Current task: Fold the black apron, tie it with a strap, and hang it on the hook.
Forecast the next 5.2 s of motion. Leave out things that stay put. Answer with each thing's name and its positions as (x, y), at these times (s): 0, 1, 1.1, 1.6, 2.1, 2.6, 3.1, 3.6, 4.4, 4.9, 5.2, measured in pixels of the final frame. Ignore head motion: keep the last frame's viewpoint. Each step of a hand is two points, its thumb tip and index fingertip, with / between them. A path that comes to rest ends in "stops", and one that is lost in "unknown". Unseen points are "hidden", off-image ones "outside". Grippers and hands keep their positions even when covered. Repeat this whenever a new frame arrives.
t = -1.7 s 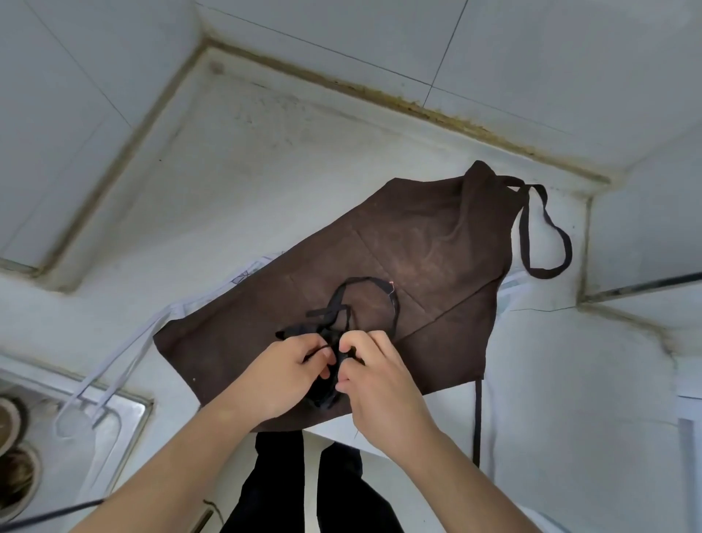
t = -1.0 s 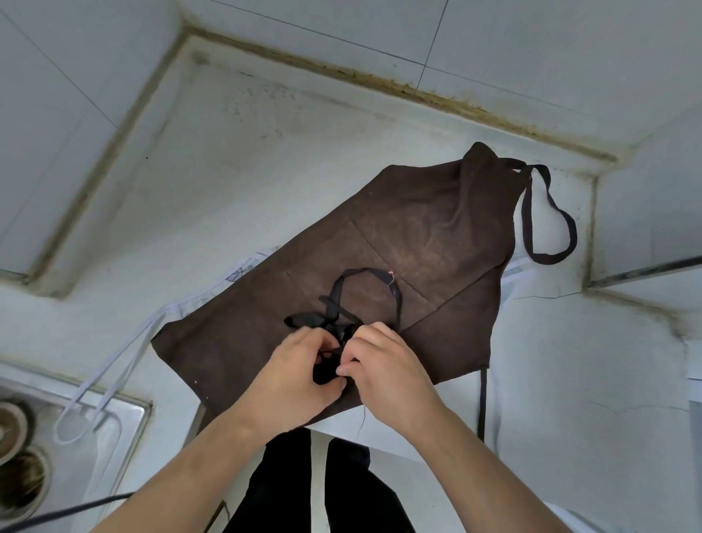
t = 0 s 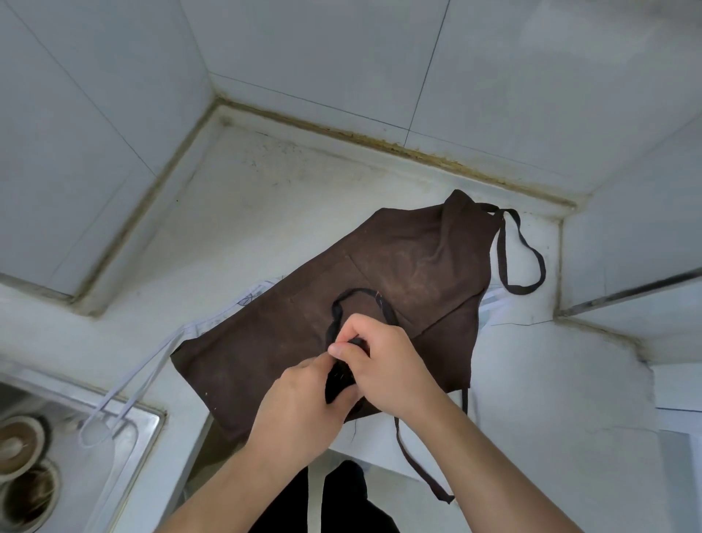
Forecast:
black apron: (341, 377) (366, 371) (385, 419) (390, 453) (381, 479) (387, 455) (399, 470) (388, 477) (373, 380) (332, 384) (326, 380)
left hand: (357, 384)/(348, 375) (344, 343)/(382, 370) (381, 366)/(392, 398) (383, 401)/(392, 422) (387, 424)/(388, 456) (388, 412)/(384, 449) (388, 440)/(403, 444) (391, 432)/(344, 464) (349, 369)/(371, 364) (320, 371)/(334, 357) (319, 360)/(329, 346)
right hand: (336, 343)/(340, 351) (411, 416)/(426, 454) (415, 420)/(432, 427) (389, 400)/(390, 415) (377, 411)/(376, 424) (395, 394)/(377, 401) (380, 391)/(376, 413) (378, 407)/(367, 409) (362, 349)/(351, 342) (346, 353)/(340, 357) (338, 353)/(331, 355)

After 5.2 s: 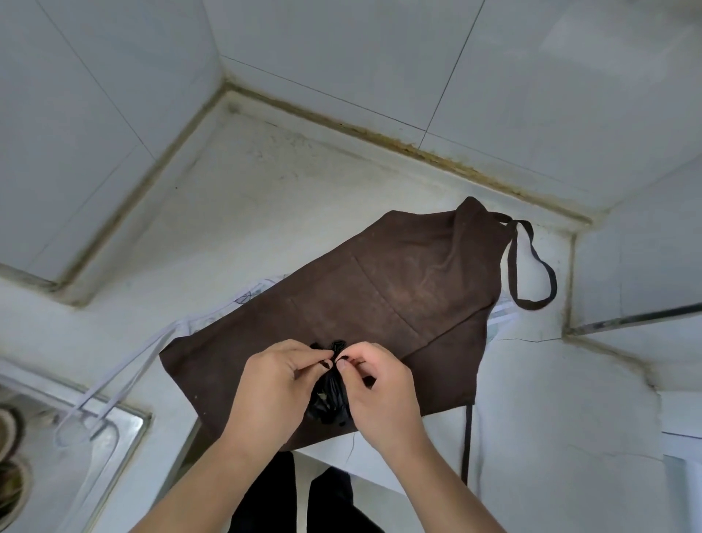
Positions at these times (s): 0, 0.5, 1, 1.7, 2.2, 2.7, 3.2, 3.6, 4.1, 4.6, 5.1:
black apron: (329, 391) (327, 388) (328, 394) (330, 401) (326, 401) (320, 397) (319, 397) (320, 395) (321, 395) (319, 399) (316, 400)
left hand: (322, 368)/(335, 354) (321, 361)/(327, 369) (324, 367)/(332, 376) (333, 371)/(325, 383) (323, 368)/(319, 385) (316, 364)/(320, 371) (317, 369)/(322, 375) (315, 364)/(320, 370) (314, 364)/(316, 371) (314, 368)/(319, 371) (315, 370)/(322, 373)
right hand: (343, 362)/(336, 365) (339, 360)/(332, 362) (345, 363)/(333, 370) (339, 357)/(328, 361) (340, 370)/(332, 371) (326, 381)/(321, 378) (330, 376)/(327, 374) (343, 373)/(328, 369) (339, 367)/(331, 370) (324, 378)/(322, 375) (319, 379)/(325, 379)

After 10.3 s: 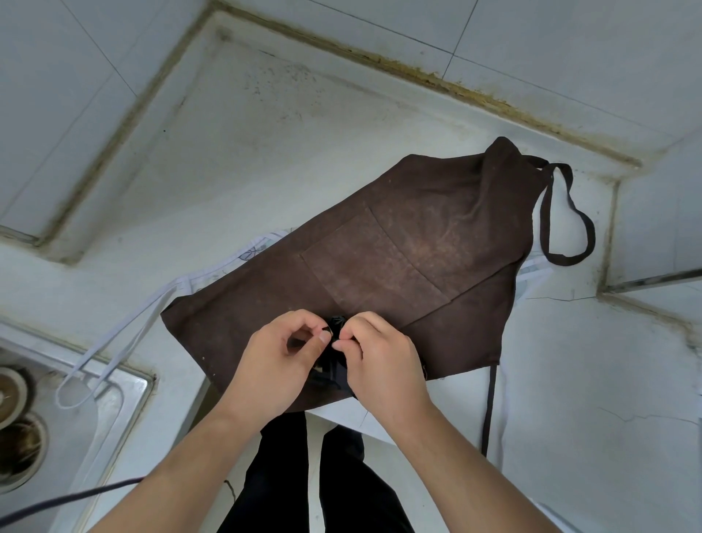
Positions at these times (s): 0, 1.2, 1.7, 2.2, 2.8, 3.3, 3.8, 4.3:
black apron: (329, 363) (337, 348) (343, 346) (339, 347) (345, 353) (339, 347) (332, 348) (331, 352)
left hand: (324, 333)/(329, 337) (310, 329)/(312, 330) (308, 336)/(302, 330) (322, 351)/(318, 356) (340, 352)/(351, 356) (328, 353)/(328, 350) (311, 351)/(337, 348) (315, 342)/(317, 335)
right hand: (340, 337)/(347, 345) (364, 331)/(362, 332) (368, 344)/(372, 343) (354, 340)/(357, 341) (359, 344)/(357, 345) (359, 345)/(354, 347) (334, 352)/(339, 339) (342, 346)/(333, 349)

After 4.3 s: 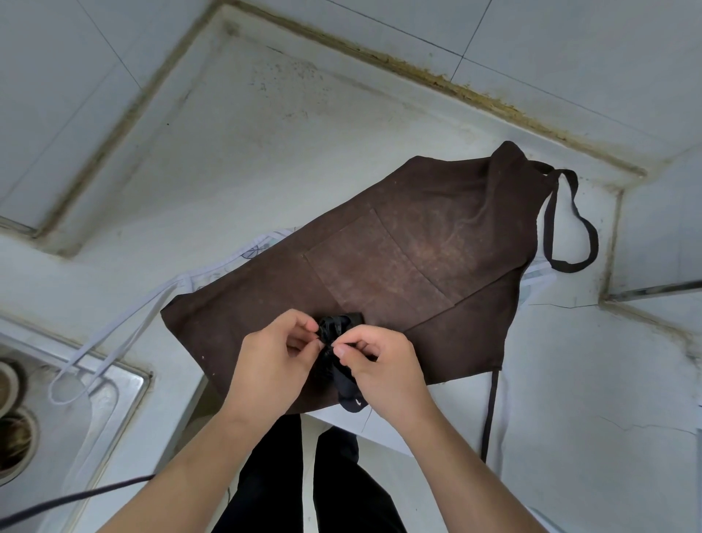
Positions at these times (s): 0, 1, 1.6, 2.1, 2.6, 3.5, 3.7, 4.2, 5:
black apron: (332, 354) (342, 354) (344, 364) (343, 369) (343, 373) (355, 367) (359, 371) (358, 375) (355, 386)
left hand: (316, 343)/(319, 336) (330, 342)/(336, 343) (337, 333)/(344, 338) (340, 334)/(350, 341) (341, 337)/(354, 348) (351, 346)/(358, 349) (352, 348)/(365, 352) (358, 351)/(355, 365) (353, 352)/(356, 359)
right hand: (343, 348)/(334, 351) (344, 352)/(339, 346) (350, 340)/(349, 345) (360, 344)/(353, 344) (351, 342)/(350, 343) (372, 341)/(369, 342) (362, 349)/(363, 351) (358, 344)/(360, 348) (373, 351)/(363, 344)

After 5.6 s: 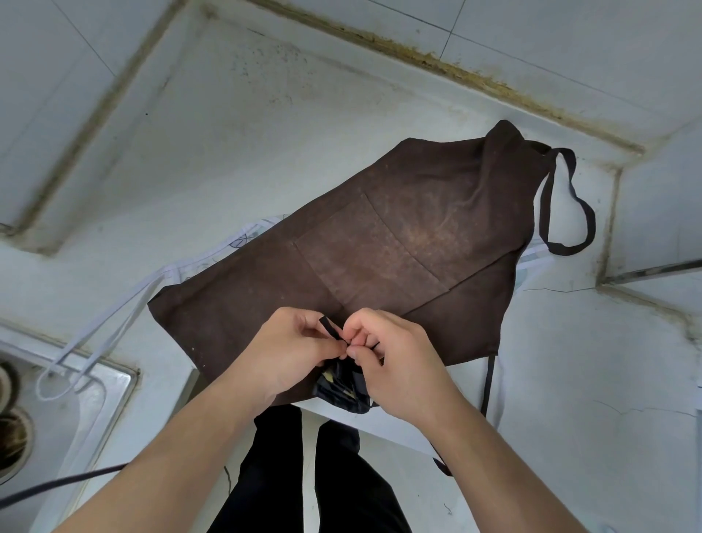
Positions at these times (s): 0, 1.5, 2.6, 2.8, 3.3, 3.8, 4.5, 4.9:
black apron: (343, 382) (347, 381) (354, 371) (355, 366) (349, 354) (352, 352) (334, 300) (78, 360)
left hand: (343, 351)/(346, 350) (326, 356)/(338, 343) (348, 360)/(346, 350) (347, 354)/(348, 353) (331, 352)/(327, 355) (326, 350)/(328, 350) (332, 284)/(326, 297) (127, 266)/(148, 294)
right hand: (358, 345)/(350, 344) (369, 354)/(353, 359) (363, 344)/(352, 354) (364, 343)/(351, 348) (366, 348)/(370, 336) (375, 345)/(370, 341) (384, 361)/(384, 364) (452, 350)/outside

